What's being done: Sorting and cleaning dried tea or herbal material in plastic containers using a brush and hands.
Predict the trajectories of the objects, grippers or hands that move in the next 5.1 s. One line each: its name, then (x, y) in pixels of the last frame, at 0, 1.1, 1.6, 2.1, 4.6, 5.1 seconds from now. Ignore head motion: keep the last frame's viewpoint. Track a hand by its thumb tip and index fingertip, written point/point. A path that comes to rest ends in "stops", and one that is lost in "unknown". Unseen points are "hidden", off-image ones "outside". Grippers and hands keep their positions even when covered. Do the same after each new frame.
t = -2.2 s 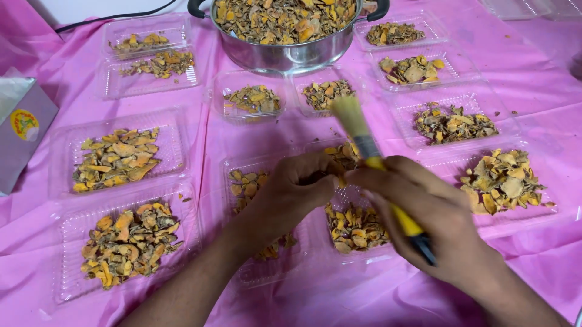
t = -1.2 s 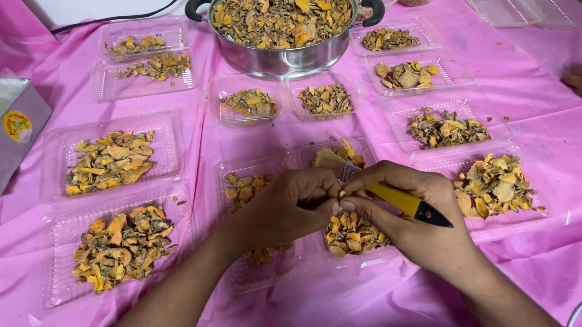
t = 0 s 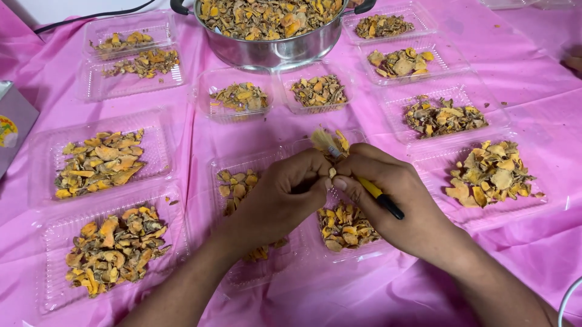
yellow-handled paintbrush: (359, 177) hidden hidden hidden hidden (425, 166)

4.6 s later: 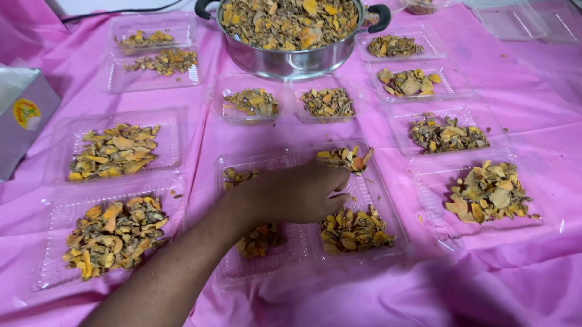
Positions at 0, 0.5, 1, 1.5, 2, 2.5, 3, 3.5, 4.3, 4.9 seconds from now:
yellow-handled paintbrush: hidden (432, 172) (382, 182) (368, 198) (402, 191) (413, 185) (406, 183) (464, 189) (442, 213) (404, 169)
dried yellow herb slice: hidden hidden hidden hidden (365, 205) (367, 204) (360, 184) (348, 160) (346, 159) (362, 173)
left hand: (344, 192)/(324, 197) (337, 187)/(323, 193) (346, 196)/(332, 200) (345, 194)/(330, 196) (362, 213)/(350, 217) (362, 208)/(356, 217) (356, 186)/(352, 192) (342, 161)/(323, 173) (338, 163)/(330, 174) (354, 181)/(344, 190)

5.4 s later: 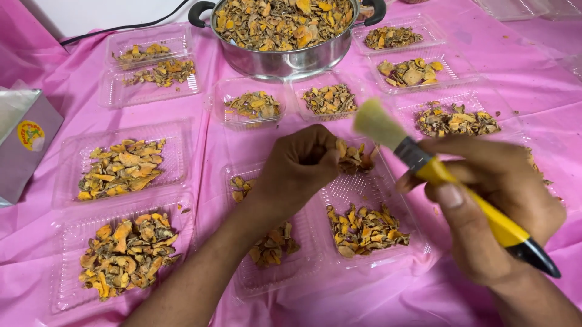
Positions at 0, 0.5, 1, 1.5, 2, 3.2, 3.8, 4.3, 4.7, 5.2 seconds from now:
yellow-handled paintbrush: (455, 186) (458, 197) (399, 161) (431, 175) (359, 205) (457, 185) (442, 222) (437, 179) (415, 170) (416, 178)
dried yellow herb slice: (342, 150) (344, 149) (365, 167) hidden hidden hidden hidden hidden hidden hidden
dried yellow herb slice: hidden hidden hidden hidden hidden (363, 176) (351, 159) (356, 167) (371, 171) (367, 173)
left hand: (337, 161)/(326, 169) (338, 164)/(328, 171) (359, 185)/(351, 187) (348, 186)/(340, 191) (330, 164)/(325, 174) (353, 183)/(340, 193) (343, 167)/(330, 179) (349, 173)/(330, 185) (360, 176)/(353, 189) (360, 184)/(351, 193)
right hand: (432, 183)/(426, 149) (436, 189)/(418, 168) (373, 165)/(361, 161) (427, 201)/(380, 183) (340, 250)/(346, 254) (420, 178)/(401, 162) (432, 218)/(410, 198) (420, 177)/(391, 171) (378, 178)/(373, 166) (374, 182)/(371, 174)

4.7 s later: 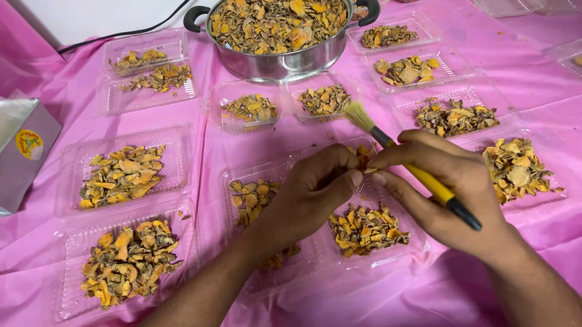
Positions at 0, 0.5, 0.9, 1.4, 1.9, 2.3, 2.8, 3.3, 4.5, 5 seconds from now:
yellow-handled paintbrush: (414, 168) (415, 176) (429, 210) (431, 174) (397, 154) (391, 195) (401, 189) (411, 166) (413, 176) (393, 175)
dried yellow herb slice: (369, 171) (366, 173) (340, 153) (355, 162) hidden hidden hidden hidden hidden hidden
dried yellow herb slice: hidden hidden hidden hidden hidden hidden hidden (362, 182) (351, 170) (357, 177)
left hand: (359, 176)/(352, 189) (359, 184)/(351, 193) (335, 163)/(330, 171) (346, 178)/(339, 182) (350, 175)/(343, 183) (340, 167)/(335, 177) (346, 173)/(337, 185) (355, 185)/(340, 196) (344, 179)/(331, 191) (346, 183)/(335, 195)
right hand: (376, 177)/(372, 165) (373, 182)/(370, 173) (400, 189)/(385, 171) (399, 162)/(378, 158) (372, 156)/(365, 154) (397, 234)/(348, 218) (378, 227)/(379, 224) (387, 191)/(378, 168) (397, 176)/(379, 170) (366, 189)/(364, 168)

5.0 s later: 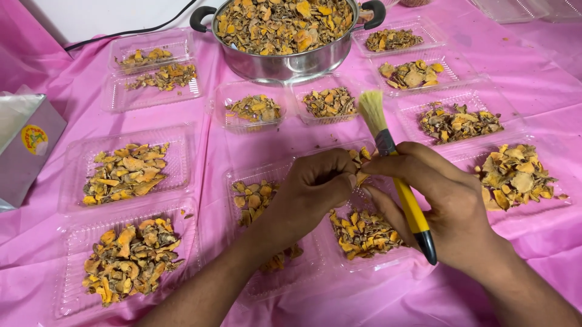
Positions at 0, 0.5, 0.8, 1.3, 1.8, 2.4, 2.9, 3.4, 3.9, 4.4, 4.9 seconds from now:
yellow-handled paintbrush: (397, 177) (409, 179) (439, 179) (430, 207) (407, 174) (373, 206) (407, 185) (426, 173) (446, 192) (436, 228) (422, 191)
dried yellow herb slice: (361, 178) (362, 169) (350, 159) (344, 158) (370, 171) hidden hidden hidden hidden hidden hidden
dried yellow herb slice: hidden hidden hidden hidden hidden hidden hidden (370, 172) (353, 167) (347, 162) (369, 176)
left hand: (350, 184)/(339, 195) (356, 177)/(351, 188) (342, 172)/(333, 179) (341, 169)/(332, 173) (355, 180)/(347, 190) (343, 173)/(342, 180) (353, 179)/(351, 189) (365, 179)/(362, 191) (345, 179)/(331, 183) (339, 171)/(330, 178) (361, 178)/(346, 193)
right hand: (370, 190)/(368, 169) (367, 176)/(369, 179) (413, 167)/(429, 132) (404, 194)/(379, 186) (378, 184)/(381, 194) (392, 224)/(335, 211) (373, 194)/(365, 191) (376, 174)/(378, 175) (418, 178)/(422, 140) (405, 209)/(384, 194) (382, 178)/(374, 174)

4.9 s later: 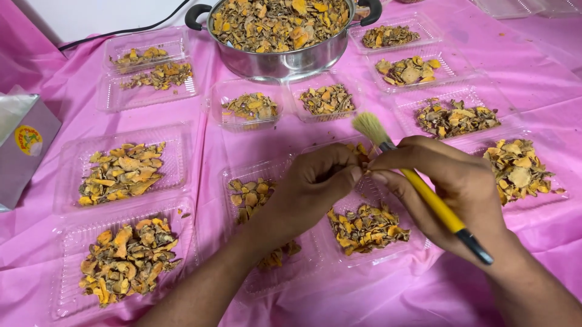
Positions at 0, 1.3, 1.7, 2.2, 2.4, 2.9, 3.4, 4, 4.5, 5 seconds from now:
yellow-handled paintbrush: (420, 186) (428, 212) (414, 187) (419, 181) (417, 214) (418, 219) (411, 218) (436, 179) (423, 187) (440, 215)
dried yellow herb slice: (366, 173) (345, 157) (362, 170) hidden hidden hidden hidden hidden hidden hidden
dried yellow herb slice: hidden hidden hidden hidden hidden hidden hidden (377, 181) (367, 173) hidden
left hand: (359, 174)/(344, 190) (338, 168)/(329, 174) (358, 181)/(350, 188) (339, 160)/(333, 172) (340, 166)/(338, 175) (329, 205)/(327, 208) (336, 203)/(332, 202) (370, 189)/(364, 201) (362, 183)/(345, 197) (343, 184)/(331, 183)
right hand: (379, 175)/(371, 170) (383, 188)/(372, 195) (365, 175)/(365, 195) (436, 195)/(373, 180) (418, 218)/(390, 223) (435, 222)/(390, 227) (412, 228)/(390, 233) (383, 184)/(384, 181) (377, 175)/(379, 171) (398, 184)/(403, 149)

